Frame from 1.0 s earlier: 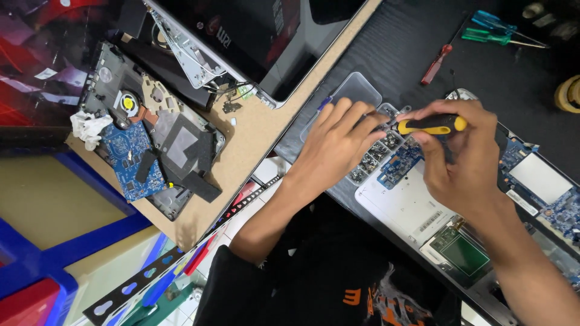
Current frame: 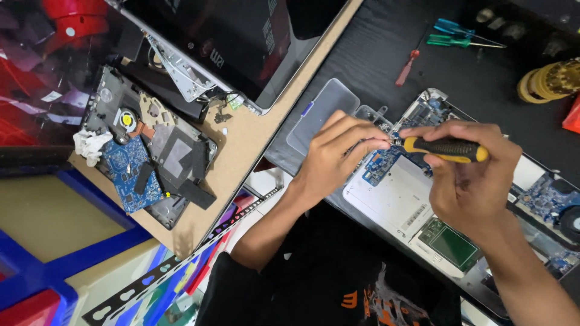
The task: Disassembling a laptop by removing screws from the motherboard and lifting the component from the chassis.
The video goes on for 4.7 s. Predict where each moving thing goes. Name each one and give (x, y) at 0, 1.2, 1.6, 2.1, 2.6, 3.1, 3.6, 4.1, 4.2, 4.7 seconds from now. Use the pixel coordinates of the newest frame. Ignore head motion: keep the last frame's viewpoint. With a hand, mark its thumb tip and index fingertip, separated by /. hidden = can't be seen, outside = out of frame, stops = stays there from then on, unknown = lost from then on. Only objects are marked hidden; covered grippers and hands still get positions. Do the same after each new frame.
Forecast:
yellow and black screwdriver: (441, 149) (568, 189) (533, 178) hidden hidden hidden hidden hidden (558, 195) (564, 198)
left hand: (381, 142)/(389, 141) (493, 228)/(496, 198) (491, 227)/(496, 198) (490, 230)/(495, 199) (487, 230)/(495, 199) (487, 229)/(495, 198) (489, 229)/(495, 199) (496, 227)/(502, 199) stops
right hand: (433, 156)/(459, 133) (537, 192)/outside (522, 193)/(545, 177) (529, 185)/(556, 186) (543, 208)/(530, 175) (506, 185)/(535, 174) (522, 194)/(531, 183) (544, 192)/(553, 178) (562, 198)/(551, 178) (552, 204)/(576, 190)

